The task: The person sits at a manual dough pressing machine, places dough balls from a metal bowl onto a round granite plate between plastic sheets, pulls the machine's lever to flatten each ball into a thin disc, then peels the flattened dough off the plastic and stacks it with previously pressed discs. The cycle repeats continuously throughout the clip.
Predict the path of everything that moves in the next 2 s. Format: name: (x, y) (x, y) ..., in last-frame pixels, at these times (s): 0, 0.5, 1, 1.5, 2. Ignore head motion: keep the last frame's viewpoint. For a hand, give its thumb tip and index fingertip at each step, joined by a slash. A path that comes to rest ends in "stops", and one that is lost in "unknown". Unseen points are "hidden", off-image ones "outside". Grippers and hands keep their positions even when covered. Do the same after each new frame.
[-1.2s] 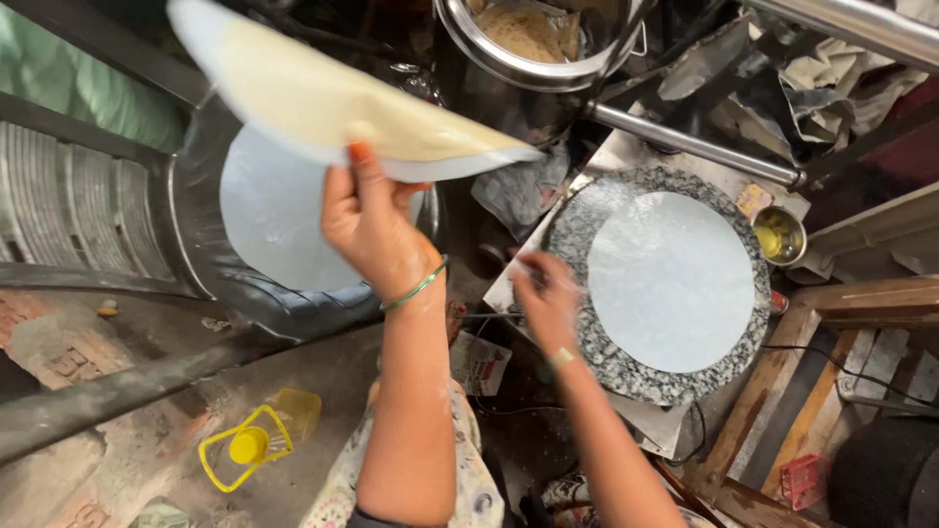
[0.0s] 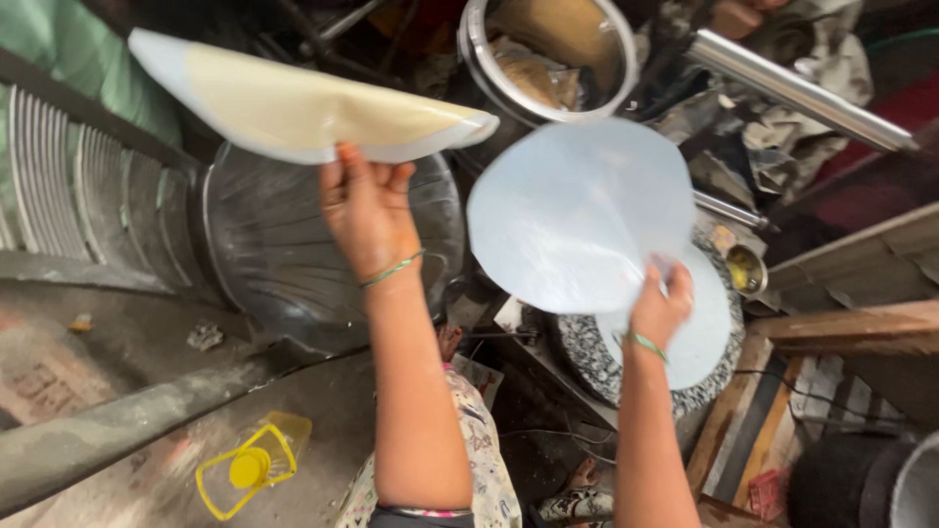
flat dough disc on a round plastic sheet: (305, 106) (353, 238) stops
round pale blue plastic sheet: (581, 216) (694, 329) (698, 290) (653, 224) (638, 226)
left hand: (341, 152)/(344, 129) (493, 247)/(494, 254) (563, 271)/(565, 260) (540, 251)/(541, 242) (529, 255)/(529, 246)
right hand: (650, 269)/(664, 258) (737, 374)/(743, 360) (726, 334)/(717, 335) (717, 246)/(716, 264) (683, 307)/(673, 297)

